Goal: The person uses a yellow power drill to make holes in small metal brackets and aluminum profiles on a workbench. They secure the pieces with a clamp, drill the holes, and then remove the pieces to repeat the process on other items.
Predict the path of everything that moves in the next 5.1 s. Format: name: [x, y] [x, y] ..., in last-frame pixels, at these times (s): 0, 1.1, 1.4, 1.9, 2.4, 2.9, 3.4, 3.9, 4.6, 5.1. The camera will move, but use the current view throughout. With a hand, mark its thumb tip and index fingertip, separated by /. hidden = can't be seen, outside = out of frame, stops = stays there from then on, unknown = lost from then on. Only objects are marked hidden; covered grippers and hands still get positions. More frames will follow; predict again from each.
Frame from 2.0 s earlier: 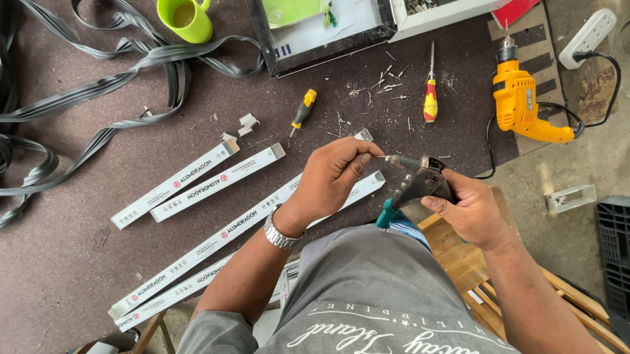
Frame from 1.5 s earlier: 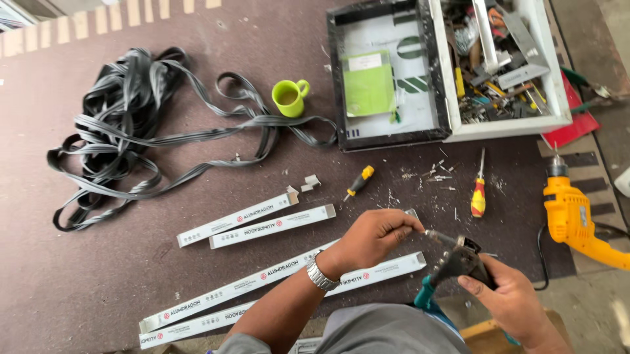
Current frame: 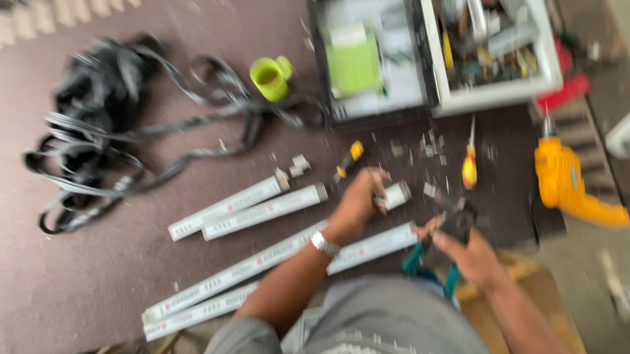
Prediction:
hand rivet gun with teal handles: [445, 236] [464, 262] [459, 260] [458, 262] [445, 260] [426, 240] [421, 239] [420, 238] [409, 230] [408, 230]
long white aluminum profile: [276, 255] [268, 261] [251, 266] [240, 270] [236, 269] [233, 267] [231, 265] [230, 265] [225, 264] [340, 233]
small blind rivet: hidden [445, 224] [440, 221] [437, 224] [422, 222] hidden hidden hidden hidden hidden
left hand: [376, 176]/[387, 176] [404, 196]/[405, 195] [405, 200]/[406, 199] [409, 202]/[406, 202] [399, 205]/[405, 204] [397, 204]/[403, 205] [395, 206]/[402, 204] stops
right hand: [438, 236]/[429, 231] [458, 278]/[451, 260] [455, 275]/[447, 258] [453, 277]/[446, 262] [438, 272]/[434, 257] [418, 249]/[421, 243] [414, 246]/[416, 239] [413, 250]/[415, 237] [407, 237]/[416, 226] [410, 242]/[417, 233]

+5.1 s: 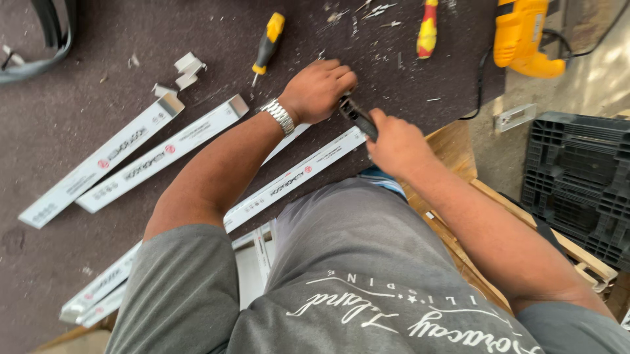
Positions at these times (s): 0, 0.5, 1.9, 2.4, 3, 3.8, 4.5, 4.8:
hand rivet gun with teal handles: [365, 124] [359, 109] [369, 137] [375, 137] [373, 137] [372, 136] [375, 143] [377, 144]
long white aluminum profile: [281, 146] [266, 142] [254, 177] [251, 180] [266, 171] [253, 180] [285, 160] [295, 153]
left hand: [343, 97]/[347, 90] [335, 88]/[346, 80] [349, 109]/[353, 97] [350, 101]/[359, 97] [342, 105]/[350, 101] [343, 109]/[348, 102] [341, 107]/[351, 100] [342, 112]/[353, 100]
right hand: [370, 140]/[376, 125] [358, 133]/[364, 112] [365, 145]/[374, 124] [372, 148]/[378, 125] [370, 149]/[379, 130] [368, 146]/[374, 128] [376, 154]/[384, 136] [377, 158]/[384, 140]

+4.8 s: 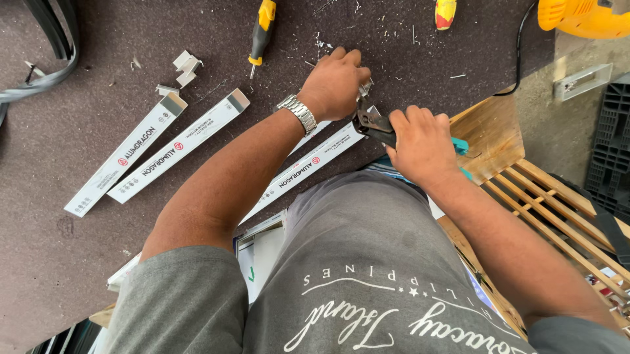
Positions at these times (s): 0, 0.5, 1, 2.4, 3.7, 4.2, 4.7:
hand rivet gun with teal handles: [384, 132] [401, 150] [396, 128] [383, 125] [400, 124] [438, 80] [440, 78]
long white aluminum profile: [300, 144] [281, 161] [289, 147] [313, 128] [298, 140] [298, 128] [311, 117]
left hand: [348, 98]/[359, 84] [339, 92]/[350, 91] [351, 86]/[362, 80] [353, 87]/[358, 86] [355, 77]/[362, 75] [353, 62]/[369, 55] [364, 63]/[367, 57]
right hand: [385, 147]/[392, 127] [401, 159]/[403, 141] [386, 141]/[395, 132] [381, 140]/[391, 121] [405, 144]/[415, 118] [433, 95]/[459, 63] [378, 72]/[383, 72]

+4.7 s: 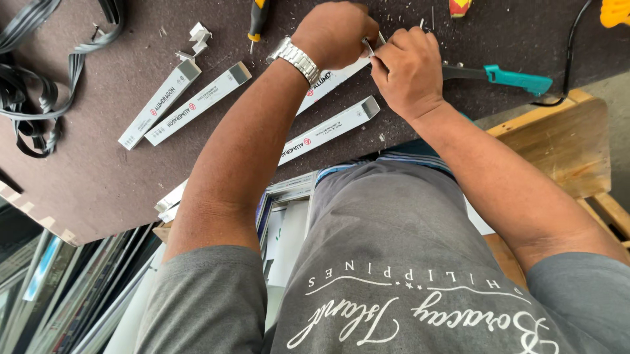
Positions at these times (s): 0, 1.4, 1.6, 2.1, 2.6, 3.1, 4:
yellow power drill: [616, 12] hidden [462, 108] [345, 173] [328, 153] [327, 150] [352, 130]
long white aluminum profile: [303, 104] [294, 113] [296, 115] [303, 115] [310, 108] stops
left hand: [366, 51]/[372, 45] [376, 40]/[381, 41] [370, 41]/[381, 37] [366, 45]/[372, 46] [359, 44]/[370, 45] stops
right hand: [377, 63]/[382, 64] [508, 99]/[571, 36] [455, 163]/[520, 98] [382, 223]/[412, 156] [365, 198]/[390, 132] [361, 198]/[386, 129] [376, 173]/[402, 108]

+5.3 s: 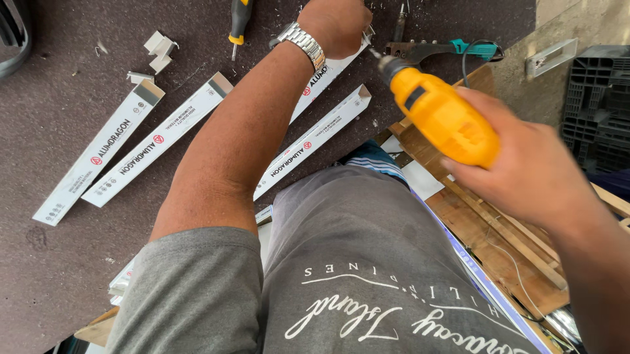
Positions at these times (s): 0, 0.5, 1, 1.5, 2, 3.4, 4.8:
hand rivet gun with teal handles: [437, 50] [437, 50] [437, 50] [430, 76] [393, 90] [374, 78] [382, 72]
yellow power drill: [441, 114] [547, 34] [529, 36] [527, 4] stops
long white aluminum profile: [298, 110] [280, 122] [276, 124] [281, 121] [291, 109] [307, 93] [310, 89]
left hand: [345, 32]/[360, 26] [339, 44]/[349, 41] [346, 47]/[349, 44] [345, 38]/[351, 33] [346, 34]/[352, 32] [343, 38]/[338, 40] [343, 34]/[349, 33]
right hand: [446, 163]/[467, 88] [524, 60]/[572, 12] [507, 62]/[532, 24] [415, 100]/[426, 63] [379, 99]/[384, 93] [365, 91]/[378, 86] [368, 89]/[389, 77]

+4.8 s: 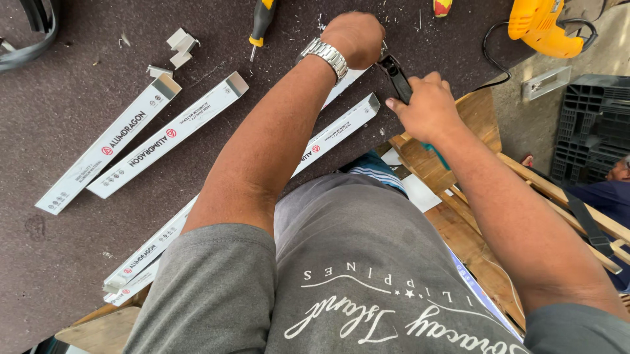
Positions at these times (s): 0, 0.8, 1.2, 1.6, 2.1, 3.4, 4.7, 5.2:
hand rivet gun with teal handles: [403, 87] [404, 83] [403, 81] [403, 77] [402, 91] [420, 38] stops
yellow power drill: [538, 25] [538, 25] [538, 25] [538, 25] [538, 25] outside [438, 100] [420, 93]
long white aluminum profile: [330, 98] [328, 99] [328, 100] [326, 99] [325, 100] [266, 169] [244, 183] [239, 184]
left hand: [365, 49]/[370, 48] [367, 48]/[374, 44] [367, 47]/[376, 39] [366, 49]/[374, 42] [365, 45]/[376, 39] [369, 76]/[375, 44] stops
right hand: [387, 101]/[407, 91] [390, 97]/[412, 92] [390, 92]/[404, 91] [395, 95]/[414, 99] [401, 119]/[405, 117] [533, 28]/outside [460, 137]/[458, 71] [441, 133]/[433, 58]

